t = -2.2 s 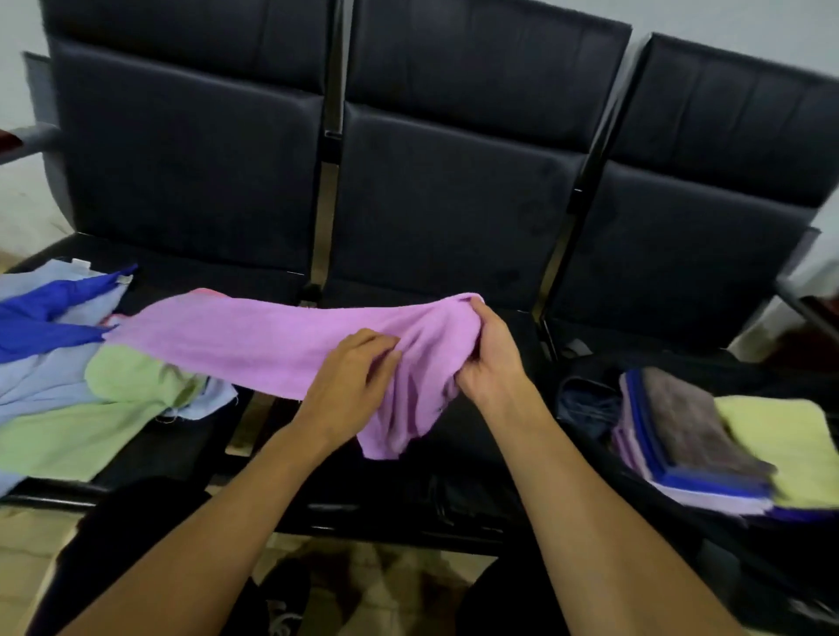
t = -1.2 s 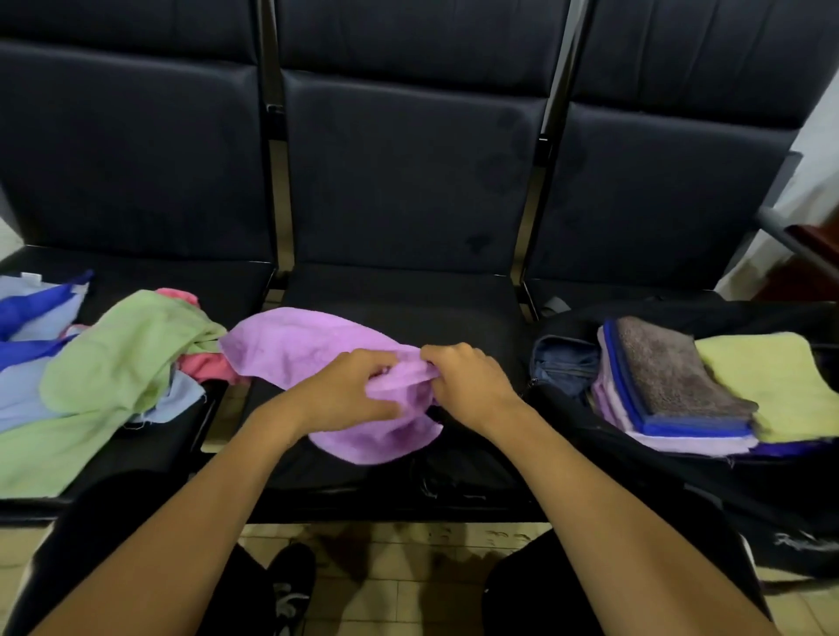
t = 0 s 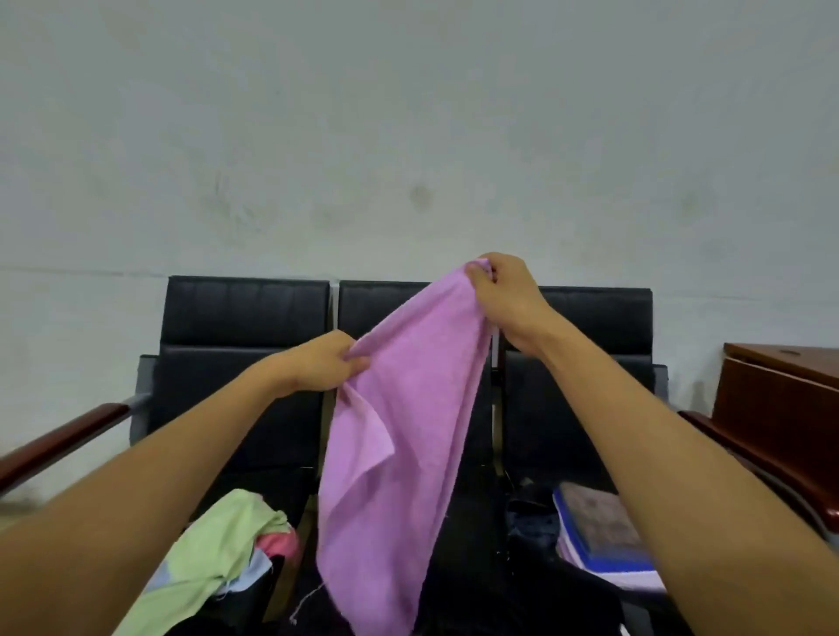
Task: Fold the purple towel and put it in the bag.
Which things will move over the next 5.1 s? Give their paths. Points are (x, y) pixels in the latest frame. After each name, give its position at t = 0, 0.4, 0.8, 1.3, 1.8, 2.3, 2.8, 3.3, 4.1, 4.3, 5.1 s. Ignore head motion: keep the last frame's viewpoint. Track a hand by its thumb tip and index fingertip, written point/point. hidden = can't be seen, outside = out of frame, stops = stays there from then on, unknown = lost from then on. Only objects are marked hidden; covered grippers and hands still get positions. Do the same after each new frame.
purple towel: (400, 439) (412, 442) (412, 450) (427, 463) (408, 454) (406, 595) (413, 594) (412, 588) (409, 587) (409, 583) (408, 566)
left hand: (364, 362)/(355, 379) (389, 301)/(365, 302) (335, 283)/(363, 291) (327, 298)/(336, 296) (349, 458)/(333, 453) (344, 573)/(329, 565) (348, 564)/(353, 568) (354, 534)/(348, 533) (348, 520)/(345, 522) (352, 520)/(348, 520) (336, 491)/(333, 494)
right hand: (472, 267)/(462, 282) (506, 300)/(486, 306) (509, 284)/(487, 299) (500, 301)/(489, 302) (486, 442)/(484, 444) (473, 561)/(477, 553) (480, 557)/(477, 551) (460, 521)/(471, 526) (449, 529)/(446, 509) (436, 532)/(446, 531) (451, 507)/(471, 507)

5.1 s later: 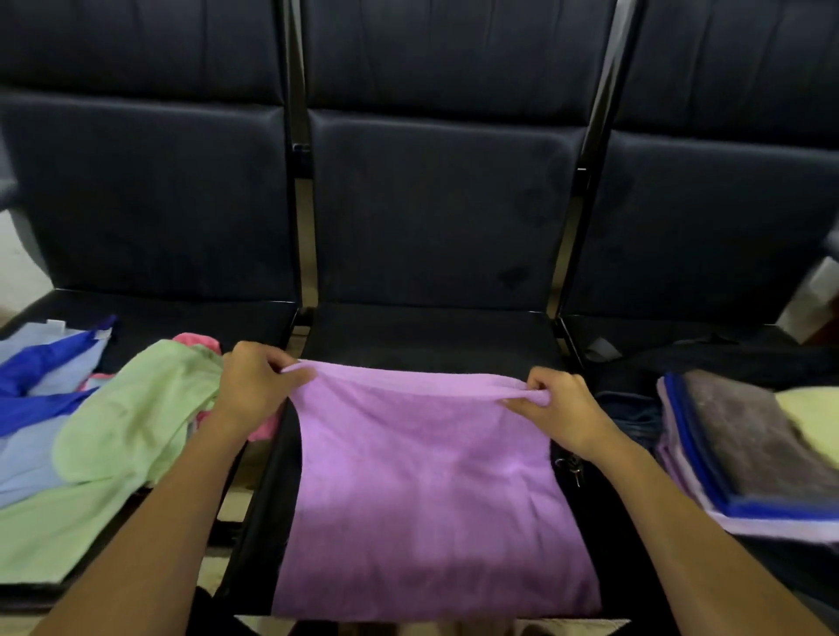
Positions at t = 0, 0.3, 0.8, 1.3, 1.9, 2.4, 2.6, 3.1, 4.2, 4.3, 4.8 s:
purple towel: (430, 492) (432, 508) (442, 529) (446, 548) (445, 546) (443, 541) (440, 542) (441, 542) (402, 634) (414, 588) outside
left hand: (312, 369)/(307, 373) (301, 376)/(307, 373) (275, 399)/(285, 393) (279, 421)/(286, 415) (287, 412)/(292, 406) (284, 413)/(285, 405) (279, 416)/(280, 407) (273, 432)/(270, 434) (207, 457)/(206, 483) (221, 459)/(217, 491) (407, 543)/(411, 520)
right hand: (503, 402)/(538, 407) (547, 416)/(556, 419) (595, 440)/(579, 430) (588, 492)/(584, 479) (612, 469)/(605, 453) (604, 459)/(599, 443) (606, 457)/(604, 443) (611, 468)/(597, 443) (628, 446)/(590, 452) (634, 443)/(595, 448) (516, 495)/(499, 490)

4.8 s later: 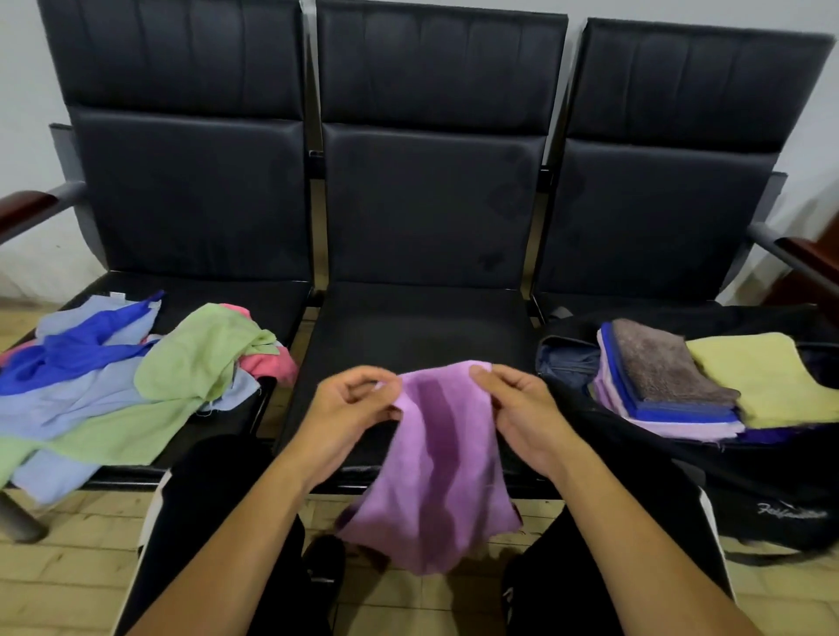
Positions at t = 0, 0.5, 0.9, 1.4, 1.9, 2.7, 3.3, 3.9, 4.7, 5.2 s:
purple towel: (438, 472) (436, 485) (414, 492) (428, 450) (409, 463) (446, 446) (431, 442) (444, 438) (424, 414) (421, 414)
left hand: (398, 392)/(401, 384) (429, 416)/(437, 404) (430, 429)/(426, 421) (391, 401)/(389, 400) (387, 386)/(401, 383) (401, 392)/(418, 397) (384, 391)/(400, 396) (383, 398)/(390, 380) (368, 390)/(384, 378) (356, 381)/(371, 366)
right hand: (469, 373)/(459, 374) (440, 406)/(423, 401) (423, 440)/(413, 421) (480, 393)/(470, 388) (463, 394)/(449, 390) (456, 388)/(441, 386) (464, 395)/(451, 404) (481, 390)/(481, 388) (485, 393)/(466, 381) (484, 386)/(473, 370)

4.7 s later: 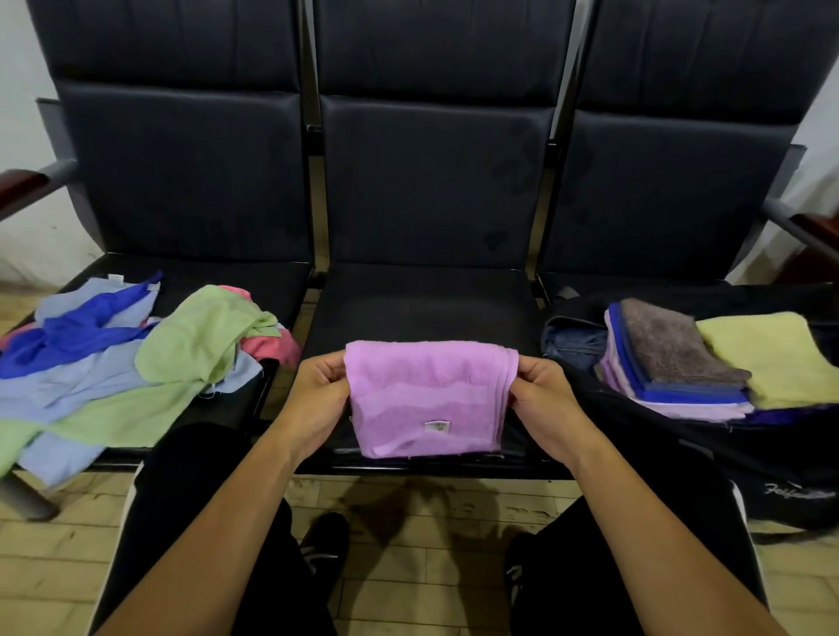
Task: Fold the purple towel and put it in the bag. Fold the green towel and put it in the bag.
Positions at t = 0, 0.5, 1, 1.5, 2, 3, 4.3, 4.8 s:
purple towel: (429, 396) (426, 396) (431, 377) (480, 379) (577, 367) (776, 347) (731, 336) (731, 336)
left hand: (371, 372)/(387, 359) (359, 362)/(374, 348) (379, 352)/(378, 316) (449, 358)/(425, 304) (565, 338)/(532, 282) (758, 373)/(718, 323) (366, 317)/(382, 306) (233, 382)/(233, 351)
right hand: (491, 375)/(471, 362) (490, 368)/(479, 351) (498, 348)/(486, 327) (521, 365)/(535, 316) (635, 370)/(615, 380) (829, 384)/outside (378, 311)/(372, 312) (252, 369)/(241, 339)

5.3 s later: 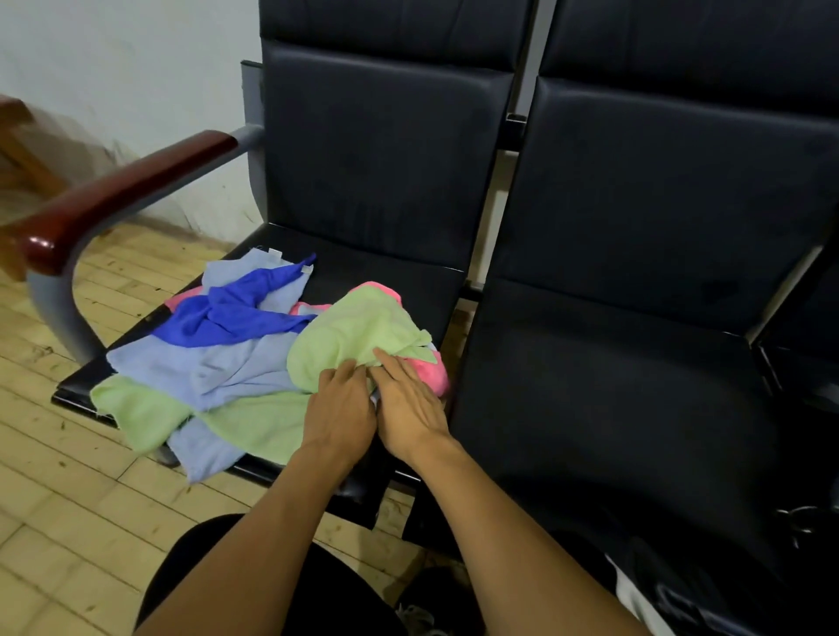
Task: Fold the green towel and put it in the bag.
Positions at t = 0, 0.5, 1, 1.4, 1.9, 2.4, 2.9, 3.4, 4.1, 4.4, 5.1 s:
green striped towel: (357, 336) (383, 340) (496, 415) (584, 427) (632, 449) (611, 481) (746, 415) outside outside outside (755, 283)
left hand: (371, 382)/(368, 380) (414, 365)/(436, 358) (499, 408)/(483, 427) (537, 360)/(541, 374) (591, 432)/(607, 424) (754, 476)/(760, 450) outside/(824, 320) unknown
right hand: (376, 401)/(366, 364) (438, 376)/(442, 356) (672, 367)/(635, 355) (758, 397)/(756, 390) (813, 421)/(786, 398) (704, 471)/(713, 369) outside unknown

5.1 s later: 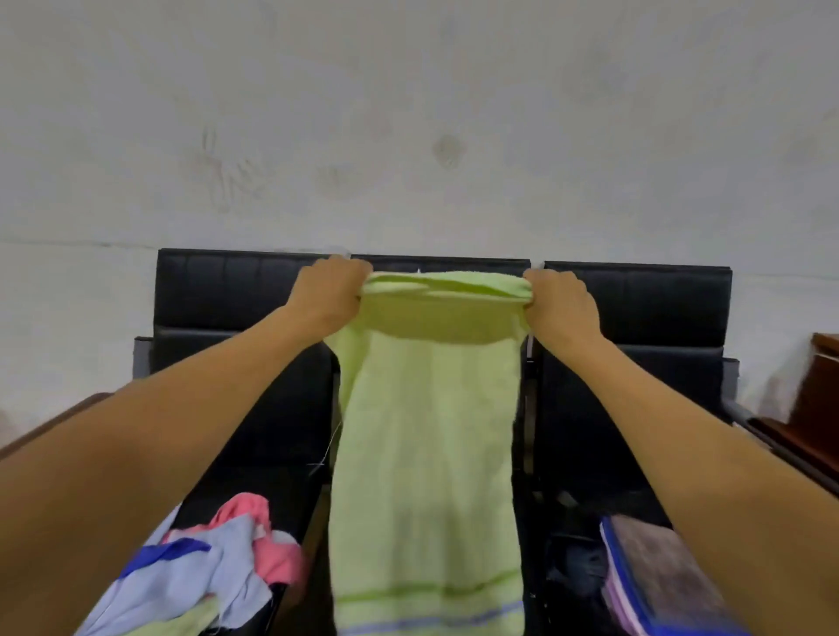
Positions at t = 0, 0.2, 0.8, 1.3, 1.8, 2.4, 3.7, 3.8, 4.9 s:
green striped towel: (427, 452) (440, 377) (424, 576) (421, 618) (421, 629) outside (420, 609) (419, 608) (419, 596)
left hand: (348, 290)/(357, 289) (359, 280)/(366, 281) (369, 605)/(363, 595) (379, 605)/(366, 627) (363, 617)/(346, 635) (354, 580)/(357, 585) (356, 536)/(354, 537) (358, 534)/(356, 537) (320, 533)/(319, 523)
right hand: (535, 290)/(532, 303) (544, 275)/(540, 285) (517, 619)/(520, 599) (465, 599)/(503, 590) (503, 635)/(484, 621) (484, 582)/(492, 586) (484, 546)/(486, 543) (481, 538)/(483, 537) (519, 546)/(521, 542)

